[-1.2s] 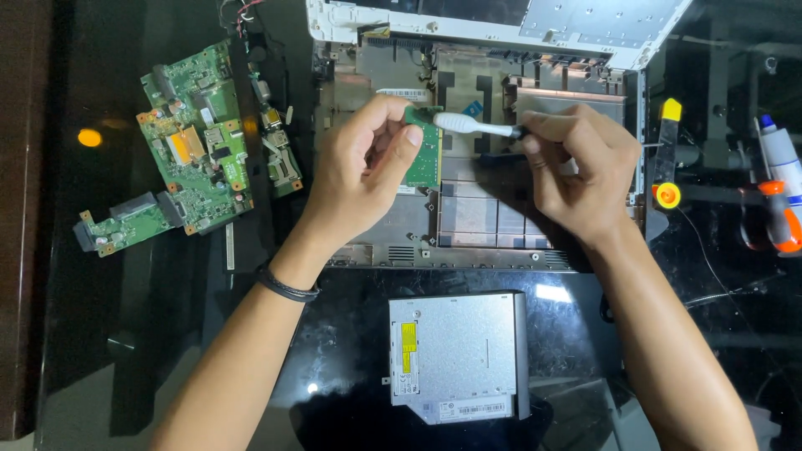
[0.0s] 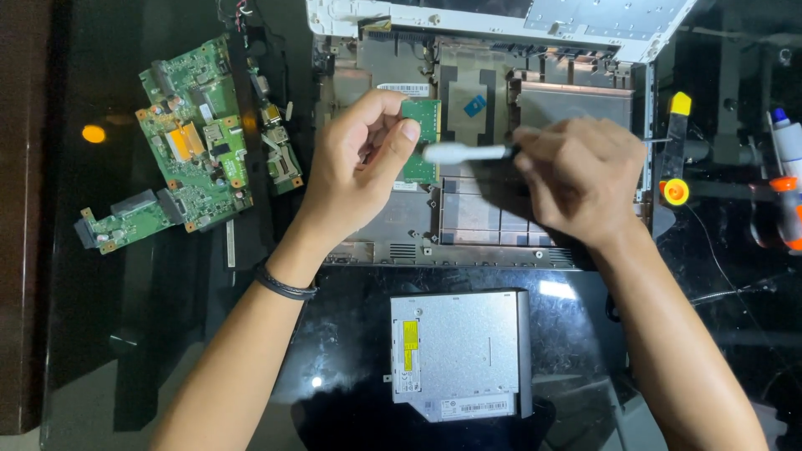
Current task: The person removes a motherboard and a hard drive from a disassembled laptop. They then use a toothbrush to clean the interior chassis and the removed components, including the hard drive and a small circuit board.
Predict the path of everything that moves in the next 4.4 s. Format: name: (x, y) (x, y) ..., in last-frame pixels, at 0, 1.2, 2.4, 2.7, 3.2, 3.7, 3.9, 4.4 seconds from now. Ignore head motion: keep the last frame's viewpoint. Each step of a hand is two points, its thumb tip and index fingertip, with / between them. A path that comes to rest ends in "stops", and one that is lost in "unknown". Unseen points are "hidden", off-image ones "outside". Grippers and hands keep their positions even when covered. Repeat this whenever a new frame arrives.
small green RAM module: (420, 142) (463, 197) (443, 141) (414, 123) (411, 118) (406, 108) (418, 119) (420, 127)
white and black toothbrush: (511, 152) (505, 192) (533, 153) (514, 131) (511, 138) (528, 126) (499, 133) (496, 137)
left hand: (411, 124)/(422, 128) (464, 180)/(468, 155) (447, 149)/(441, 152) (422, 125)/(414, 134) (419, 122)/(391, 144) (410, 115)/(397, 130) (421, 122)/(399, 140) (424, 127)/(404, 141)
right hand: (525, 148)/(522, 147) (495, 152)/(493, 149) (520, 172)/(522, 136) (522, 139)/(525, 139) (514, 146)/(521, 142) (530, 136)/(537, 136) (508, 134)/(512, 131) (503, 135)/(511, 134)

